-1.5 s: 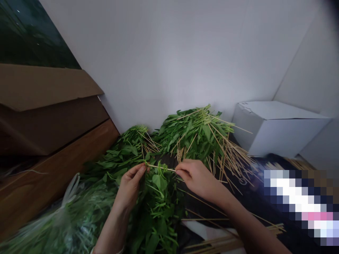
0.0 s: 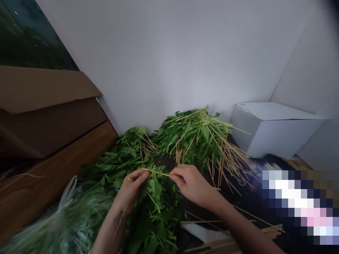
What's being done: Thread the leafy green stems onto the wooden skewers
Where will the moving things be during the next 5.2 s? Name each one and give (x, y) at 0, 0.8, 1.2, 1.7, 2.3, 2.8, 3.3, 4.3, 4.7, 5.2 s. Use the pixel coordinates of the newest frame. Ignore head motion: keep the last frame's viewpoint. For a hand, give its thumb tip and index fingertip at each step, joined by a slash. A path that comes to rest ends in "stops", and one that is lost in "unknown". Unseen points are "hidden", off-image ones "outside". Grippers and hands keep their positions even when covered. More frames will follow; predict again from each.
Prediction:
wooden skewer with greens: (167, 176) (174, 164) (175, 163) (169, 172) (169, 173) (169, 173) (169, 173) (166, 177) (180, 151) (179, 155)
leafy green stem: (153, 177) (159, 167) (160, 164) hidden hidden hidden hidden hidden hidden hidden
leafy green stem: hidden (149, 186) (133, 168) (142, 170) (143, 170) (143, 170) (143, 171) (147, 175) (162, 145) (160, 148)
left hand: (151, 173)/(150, 175) (154, 195)/(163, 194) (137, 167)/(135, 160) (143, 169)/(143, 166) (144, 169)/(144, 166) (143, 169)/(143, 167) (143, 170)/(143, 167) (149, 175)/(150, 170) (157, 181)/(155, 171) (162, 180)/(162, 177)
right hand: (173, 176)/(171, 182) (181, 166)/(178, 171) (182, 165)/(179, 169) (176, 174)/(174, 179) (176, 174)/(173, 179) (176, 175)/(173, 180) (175, 175)/(173, 180) (173, 177)/(170, 183) (187, 157)/(183, 159) (185, 159)/(181, 161)

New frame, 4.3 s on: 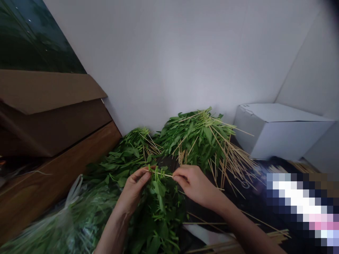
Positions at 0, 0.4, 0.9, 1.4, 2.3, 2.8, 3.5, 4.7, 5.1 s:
wooden skewer with greens: (169, 176) (184, 152) (182, 155) (173, 159) (168, 162) (146, 134) (156, 145) stops
wooden skewer: hidden hidden hidden hidden hidden hidden hidden (189, 178) (177, 208)
leafy green stem: (151, 174) (166, 145) (164, 148) hidden hidden hidden hidden hidden hidden
leafy green stem: hidden hidden hidden hidden hidden hidden (164, 179) (161, 171) (158, 177)
left hand: (152, 174)/(153, 170) (160, 181)/(158, 171) (165, 180)/(166, 177) (193, 202)/(196, 194) (177, 182)/(179, 183) (154, 138)/(152, 141) (165, 179)/(167, 178) (162, 169)/(162, 166) (158, 172)/(160, 169)
right hand: (176, 177)/(173, 182) (191, 157)/(187, 160) (189, 159)/(184, 162) (179, 166)/(175, 167) (181, 164)/(180, 157) (181, 165)/(178, 155) (182, 166)/(177, 167) (196, 183)/(191, 181) (191, 205)/(179, 199)

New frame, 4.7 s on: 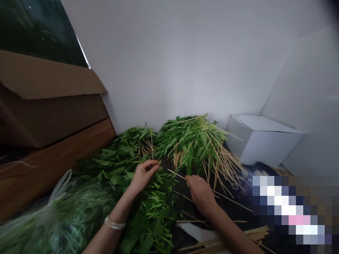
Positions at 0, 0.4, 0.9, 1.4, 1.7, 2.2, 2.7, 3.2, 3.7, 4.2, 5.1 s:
wooden skewer: (184, 178) (173, 204) (177, 182) (178, 182) (177, 183) (177, 183) (177, 185) (177, 186) (182, 179) stops
leafy green stem: (158, 169) (155, 174) (157, 178) (156, 184) (156, 184) (157, 185) (157, 187) (158, 188) (170, 186) stops
leafy green stem: hidden hidden hidden hidden hidden hidden hidden hidden hidden (160, 178) (151, 167)
left hand: (159, 167)/(159, 165) (155, 169)/(157, 167) (159, 174)/(159, 171) (160, 175)/(160, 171) (159, 175)/(160, 172) (159, 175)/(160, 172) (160, 177)/(160, 174) (161, 179)/(162, 177) (155, 170)/(157, 169) (160, 181)/(163, 178) (147, 170)/(150, 161)
right hand: (190, 182)/(185, 181) (186, 202)/(176, 194) (190, 191)/(180, 181) (189, 191)/(180, 182) (189, 191)/(180, 182) (188, 191)/(180, 182) (189, 194)/(179, 184) (187, 194)/(178, 185) (191, 188)/(183, 179) stops

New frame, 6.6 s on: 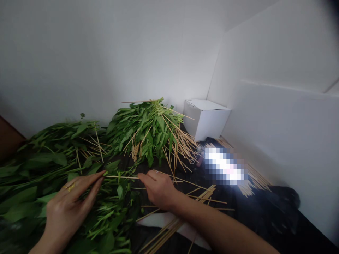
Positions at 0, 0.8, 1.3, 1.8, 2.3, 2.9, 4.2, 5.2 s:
wooden skewer: (135, 178) (134, 175) (132, 181) (132, 180) (133, 181) (131, 183) (132, 184) (140, 171)
leafy green stem: (120, 188) (115, 188) (113, 194) (115, 191) (115, 192) (113, 195) (111, 200) (123, 180)
leafy green stem: (104, 175) (99, 174) (97, 177) (102, 176) (103, 176) (102, 181) (106, 181) (114, 168)
left hand: (102, 183)/(105, 172) (97, 179)/(96, 170) (96, 178)/(98, 172) (100, 180)/(102, 174) (103, 180)/(103, 176) (100, 181)/(102, 178) (107, 182)/(108, 180) (100, 196)/(107, 190)
right hand: (147, 184)/(138, 178) (147, 184)/(137, 174) (147, 186)/(135, 180) (147, 185)/(136, 179) (146, 186)/(135, 180) (146, 188)/(134, 182) (146, 191)/(134, 185) (149, 178)/(142, 173)

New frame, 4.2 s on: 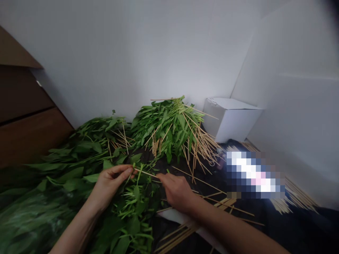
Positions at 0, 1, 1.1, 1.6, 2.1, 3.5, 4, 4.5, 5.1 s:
wooden skewer: (154, 176) (162, 165) (161, 165) (157, 167) (156, 173) (155, 173) (155, 174) stops
leafy green stem: (137, 186) (147, 171) (147, 171) (140, 177) (134, 184) (134, 183) (133, 184) (133, 186) (134, 187)
leafy green stem: (133, 169) (140, 159) (139, 160) hidden hidden hidden hidden hidden hidden
leafy green stem: hidden hidden (129, 177) (111, 162) (121, 180) (122, 178) (123, 180) (126, 182) (128, 183)
left hand: (135, 170)/(135, 169) (127, 182)/(133, 178) (129, 181)/(134, 178) (108, 163)/(109, 158) (125, 166)/(125, 162) (125, 165)/(127, 164) (128, 167)/(128, 166) (132, 169)/(132, 169) (136, 170)/(135, 173)
right hand: (166, 184)/(156, 177) (171, 172)/(164, 166) (170, 173)/(163, 167) (169, 177)/(160, 166) (166, 179)/(159, 173) (168, 179)/(158, 171) (168, 181)/(157, 172) (167, 182)/(157, 174) (167, 183)/(156, 175)

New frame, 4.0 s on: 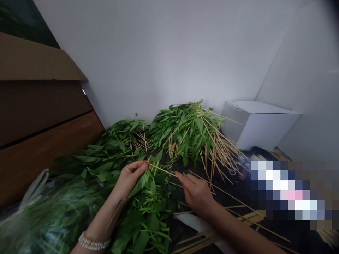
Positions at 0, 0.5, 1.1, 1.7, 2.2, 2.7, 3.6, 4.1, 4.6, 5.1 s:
wooden skewer: (173, 174) (172, 175) (173, 176) (175, 170) (188, 162) (186, 160) (173, 172) (173, 173) (175, 171) (172, 174)
leafy green stem: (154, 181) (153, 183) (154, 184) (157, 172) hidden hidden hidden hidden hidden hidden
leafy green stem: (145, 176) (148, 179) (149, 179) (154, 170) (165, 170) (162, 160) hidden hidden hidden hidden
left hand: (150, 165)/(149, 164) (153, 167)/(152, 167) (156, 169)/(155, 171) (152, 166)/(152, 163) (144, 173)/(147, 173) (141, 165)/(144, 164) (145, 163)/(146, 158) (147, 164)/(149, 160) (147, 164)/(145, 155) (148, 164)/(145, 158)
right hand: (185, 183)/(175, 173) (185, 184)/(175, 174) (185, 185)/(174, 176) (185, 179)/(177, 172) (194, 169)/(188, 165) (192, 170)/(186, 165) (184, 181)/(176, 174) (184, 181)/(175, 175) (184, 179)/(177, 173) (183, 182)/(175, 175)

